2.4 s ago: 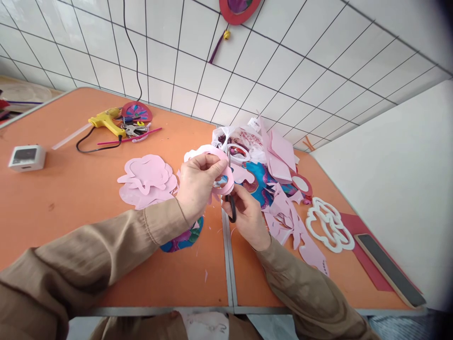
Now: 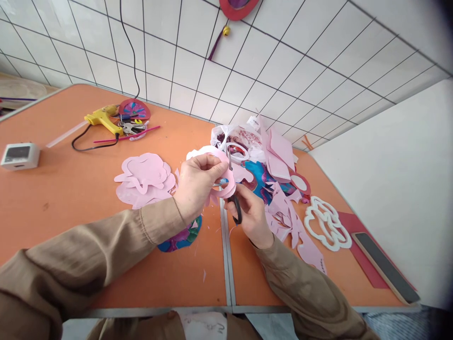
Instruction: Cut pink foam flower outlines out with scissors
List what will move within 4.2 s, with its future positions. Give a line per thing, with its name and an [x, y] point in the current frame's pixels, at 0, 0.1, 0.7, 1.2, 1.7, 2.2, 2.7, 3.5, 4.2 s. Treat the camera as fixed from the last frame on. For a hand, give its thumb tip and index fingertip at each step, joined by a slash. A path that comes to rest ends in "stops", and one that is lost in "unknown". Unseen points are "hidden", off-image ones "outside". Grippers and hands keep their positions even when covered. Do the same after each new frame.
black-handled scissors: [234, 195] [234, 196] [234, 195] [234, 193] [233, 192] [228, 197] [225, 200] [224, 204] [224, 204]
pink foam flower outline: [223, 176] [223, 176] [223, 175] [222, 175] [222, 176] [228, 175] [229, 178] [232, 180] [240, 176]
left hand: [230, 164]/[222, 174] [230, 163]/[222, 174] [231, 163]/[222, 173] [231, 162]/[220, 172] [231, 163]/[220, 171] [239, 160]/[226, 168] [239, 159]/[228, 169] [251, 165]/[231, 174] [247, 167]/[245, 164]
right hand: [223, 199]/[222, 192] [224, 200]/[223, 193] [224, 200]/[219, 190] [224, 200]/[220, 191] [223, 200]/[219, 189] [228, 197]/[227, 196] [225, 200]/[227, 203] [241, 177]/[237, 184] [247, 169]/[252, 178]

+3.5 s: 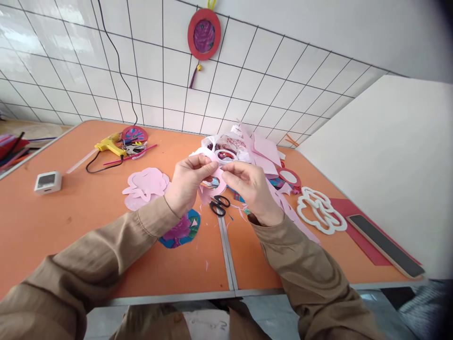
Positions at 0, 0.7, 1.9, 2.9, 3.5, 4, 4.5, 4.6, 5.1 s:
black-handled scissors: [215, 201] [215, 201] [215, 201] [215, 201] [212, 197] [217, 176] [207, 176] [207, 176] [205, 180]
pink foam flower outline: [214, 177] [222, 174] [215, 199] [216, 181] [201, 146] [196, 148] [197, 146] [199, 148] [202, 154]
left hand: [224, 163]/[212, 172] [224, 165]/[225, 164] [216, 186]/[216, 188] [215, 164]/[207, 171] [192, 138]/[189, 147] [189, 141]/[188, 150] [194, 142]/[191, 152] [195, 144]/[193, 154] [202, 148]/[198, 163]
right hand: [219, 173]/[219, 180] [227, 168]/[233, 175] [219, 185]/[220, 190] [232, 158]/[227, 166] [221, 202]/[208, 194] [222, 214]/[213, 187] [203, 187]/[199, 181] [201, 187]/[199, 186] [196, 189]/[198, 188]

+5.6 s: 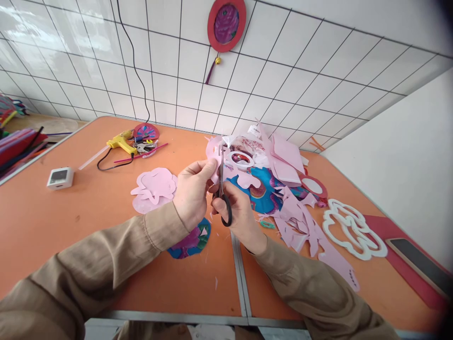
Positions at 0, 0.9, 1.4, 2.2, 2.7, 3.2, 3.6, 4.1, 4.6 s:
black-handled scissors: [221, 189] [220, 188] [221, 188] [224, 187] [226, 186] [229, 187] [233, 190] stops
pink foam flower outline: [218, 160] [225, 161] [226, 161] [228, 159] [228, 159] [224, 156] [228, 158] stops
left hand: [216, 159]/[214, 177] [215, 160]/[214, 178] [219, 158]/[213, 177] [222, 154]/[217, 171] [220, 152]/[217, 166] [215, 147]/[212, 160] [222, 149]/[208, 164] stops

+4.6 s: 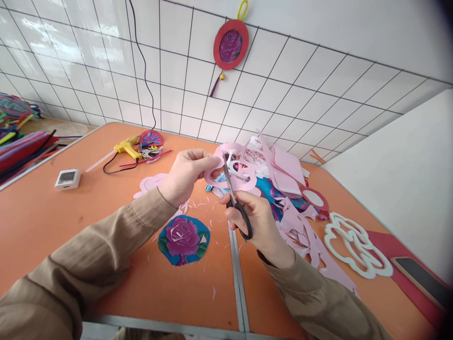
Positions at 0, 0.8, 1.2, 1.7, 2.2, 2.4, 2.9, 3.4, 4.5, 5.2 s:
black-handled scissors: [232, 196] [231, 198] [231, 199] [249, 201] [241, 196] stops
pink foam flower outline: [229, 168] [228, 168] [227, 169] [221, 160] [229, 173] [230, 175] [229, 176] stops
left hand: [222, 160]/[210, 172] [222, 160]/[213, 170] [222, 161]/[212, 172] [215, 153]/[210, 162] [229, 164]/[220, 174] [231, 167]/[222, 177] [230, 169]/[222, 179] stops
right hand: [215, 212]/[221, 206] [213, 208]/[220, 205] [221, 211]/[221, 207] [235, 215]/[235, 213] [224, 207]/[231, 207] [224, 209]/[231, 207] [222, 210]/[230, 207] [222, 209]/[231, 207] [231, 211]/[231, 209] [228, 209]/[231, 207]

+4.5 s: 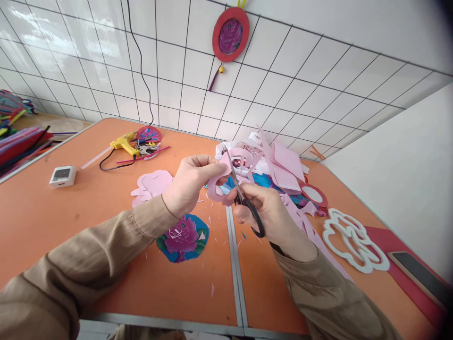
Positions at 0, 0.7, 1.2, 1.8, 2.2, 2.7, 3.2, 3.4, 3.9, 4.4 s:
black-handled scissors: [240, 194] [240, 193] [240, 193] [235, 193] [234, 193] [234, 192] [234, 194] [238, 195] [277, 196] [277, 225]
pink foam flower outline: [227, 175] [227, 174] [227, 174] [225, 168] [225, 169] [224, 168] [223, 166] [225, 158] [230, 171] [227, 174]
left hand: [230, 165]/[220, 176] [230, 164]/[221, 178] [229, 165]/[220, 177] [224, 160]/[219, 171] [224, 160]/[219, 174] [223, 160]/[219, 173] [218, 157]/[216, 170] [215, 153]/[213, 163] [226, 157]/[219, 168] [225, 161]/[215, 169]
right hand: [230, 208]/[230, 205] [227, 206]/[230, 204] [228, 205]/[230, 206] [225, 210]/[226, 203] [220, 210]/[224, 204] [218, 210]/[225, 203] [223, 208]/[225, 204] [220, 215]/[230, 208] [261, 220]/[263, 205] [267, 248]/[273, 233]

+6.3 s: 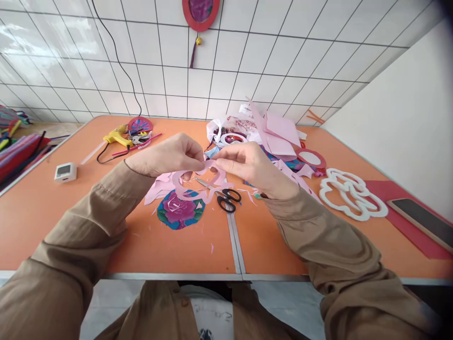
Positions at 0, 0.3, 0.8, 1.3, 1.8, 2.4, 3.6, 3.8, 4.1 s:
pink foam flower outline: [199, 179] [209, 179] [212, 180] [208, 170] [210, 169] [211, 170] [209, 186] [207, 182] [216, 189]
left hand: [209, 171]/[200, 175] [214, 162]/[208, 168] [221, 163]/[215, 172] [217, 155]/[209, 163] [217, 150]/[212, 163] [219, 151]/[215, 166] [219, 157]/[208, 165] [216, 154]/[208, 164] [218, 158]/[210, 166]
right hand: [207, 162]/[211, 168] [219, 158]/[221, 166] [220, 159]/[224, 170] [218, 157]/[220, 160] [222, 153]/[222, 163] [222, 149]/[224, 161] [217, 161]/[221, 171] [218, 161]/[225, 169] [221, 162]/[232, 172]

